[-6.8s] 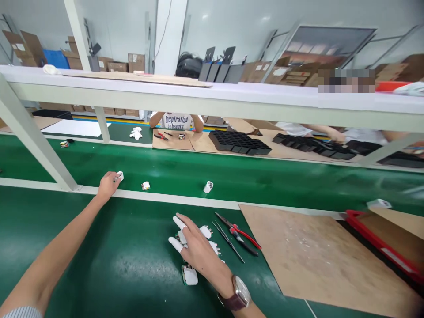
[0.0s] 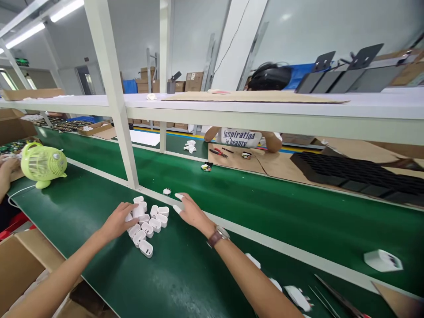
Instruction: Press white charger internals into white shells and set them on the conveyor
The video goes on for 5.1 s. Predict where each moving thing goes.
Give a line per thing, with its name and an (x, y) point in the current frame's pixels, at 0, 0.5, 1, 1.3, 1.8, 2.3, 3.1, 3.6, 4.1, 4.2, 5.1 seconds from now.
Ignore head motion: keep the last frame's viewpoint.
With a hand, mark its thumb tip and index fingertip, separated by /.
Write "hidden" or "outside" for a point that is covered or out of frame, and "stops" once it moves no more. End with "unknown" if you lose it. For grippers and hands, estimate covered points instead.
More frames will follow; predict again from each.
handful of white shells: (137, 212) (130, 221) stops
white charger shell: hidden (145, 255) (169, 261) (162, 260) (187, 261) (194, 256) (194, 265) (196, 275) (196, 277) (197, 278) (201, 278)
white charger shell: hidden (132, 262) (140, 254) (144, 250) (142, 256) stops
white charger internals: (167, 192) (183, 208) (191, 223) (191, 223) (195, 237) (206, 267) (215, 271) (211, 283) (203, 279) (203, 280) hidden
left hand: (138, 217)/(139, 206) (140, 260)/(145, 243) (167, 278)/(169, 257) (152, 261)/(156, 248) (185, 270)/(191, 270) (193, 268)/(200, 244) (196, 277)/(196, 242) (205, 291)/(207, 264) (205, 291)/(209, 265) (205, 291)/(209, 266) (203, 292)/(203, 250)
right hand: (177, 206)/(174, 197) (183, 206)/(180, 203) (177, 269)/(170, 241) (176, 247)/(170, 233) (200, 243)/(192, 238) (222, 288)/(204, 260) (225, 283)/(218, 262) (225, 302)/(214, 278) (220, 300)/(210, 291) (218, 300)/(210, 295) (208, 288)/(198, 276)

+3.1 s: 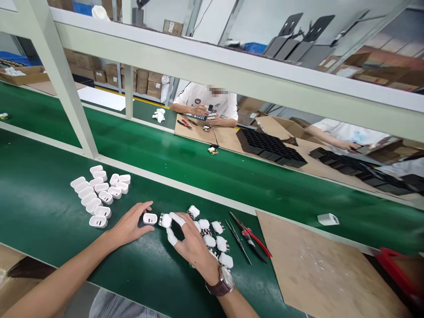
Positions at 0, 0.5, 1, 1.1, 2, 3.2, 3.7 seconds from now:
white charger shell: (150, 219) (151, 226) (150, 227) (150, 228) (154, 227) (160, 228) (181, 228)
white charger internals: (165, 221) (160, 230) (155, 228) (155, 229) hidden hidden hidden
left hand: (150, 228)/(152, 202) (156, 236)/(160, 216) (156, 236)/(161, 217) (156, 236)/(162, 218) (155, 237)/(158, 207) (155, 233)/(157, 236) (172, 218)/(169, 222)
right hand: (172, 227)/(168, 214) (169, 240)/(163, 226) (166, 239)/(159, 235) (165, 240)/(159, 238) (158, 234)/(151, 227) (181, 239)/(178, 224) (178, 244)/(182, 222)

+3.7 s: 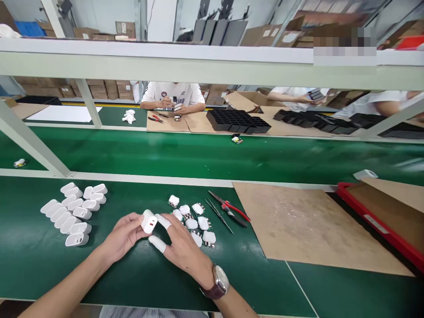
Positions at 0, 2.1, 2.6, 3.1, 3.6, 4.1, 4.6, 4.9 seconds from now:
white charger shell: (149, 222) (159, 168) stops
white charger shell: (98, 198) (142, 216) (143, 220) stops
white charger internals: hidden (157, 212) (154, 215) (155, 218) (152, 226) (141, 221) stops
left hand: (147, 215)/(147, 218) (156, 219)/(163, 211) (139, 229)/(143, 208) (135, 229)/(141, 207) (141, 228)/(141, 205) stops
right hand: (157, 237)/(156, 216) (157, 222)/(163, 218) (159, 222)/(152, 209) (171, 227)/(150, 216) (160, 228)/(149, 219) (153, 227)/(141, 217) (150, 227)/(138, 219) (150, 228)/(140, 224)

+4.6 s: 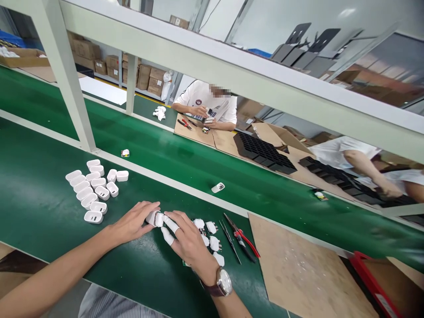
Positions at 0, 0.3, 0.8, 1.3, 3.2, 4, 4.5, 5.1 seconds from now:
white charger shell: (153, 218) (153, 218) (158, 223) (162, 224) (140, 227) (190, 173) (188, 169) (188, 169)
white charger shell: (123, 176) (123, 176) (123, 176) (123, 176) (123, 176) (123, 176) (123, 176) (132, 182)
white charger internals: hidden hidden hidden hidden (167, 190) (168, 213) (167, 215) (166, 218)
left hand: (151, 222)/(161, 204) (153, 224)/(162, 205) (151, 228)/(159, 201) (151, 225)/(160, 203) (152, 226)/(151, 227) (159, 171)/(156, 171) (137, 164)/(132, 158) (137, 190)/(143, 180)
right hand: (168, 229)/(161, 218) (166, 229)/(158, 223) (157, 228)/(152, 218) (160, 225)/(153, 217) (164, 191)/(165, 186) (172, 220)/(170, 215) (169, 222)/(169, 217) (175, 226)/(166, 222)

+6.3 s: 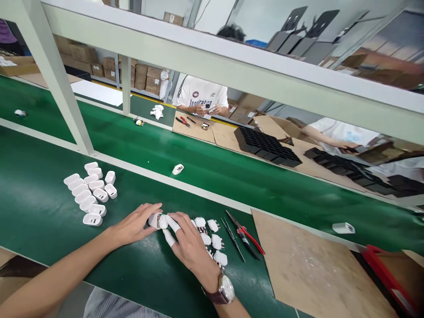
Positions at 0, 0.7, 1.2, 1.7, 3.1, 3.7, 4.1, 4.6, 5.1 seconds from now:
white charger shell: (154, 220) (156, 220) (157, 220) (158, 219) (162, 158) (178, 168) stops
white charger shell: (110, 178) (110, 178) (110, 178) (110, 178) hidden (112, 174) (150, 217) (152, 220) (154, 216)
left hand: (154, 226)/(163, 205) (154, 229)/(162, 205) (152, 229)/(160, 202) (155, 229)/(160, 219) (156, 156)/(149, 158) (121, 178)/(113, 182) (160, 235)/(155, 221) (151, 228)/(161, 207) (152, 224)/(159, 201)
right hand: (172, 231)/(163, 219) (164, 231)/(157, 221) (164, 230)/(154, 220) (171, 227)/(169, 212) (223, 230)/(219, 217) (170, 229)/(159, 222) (172, 234)/(167, 224) (168, 230)/(165, 215) (170, 232)/(166, 217)

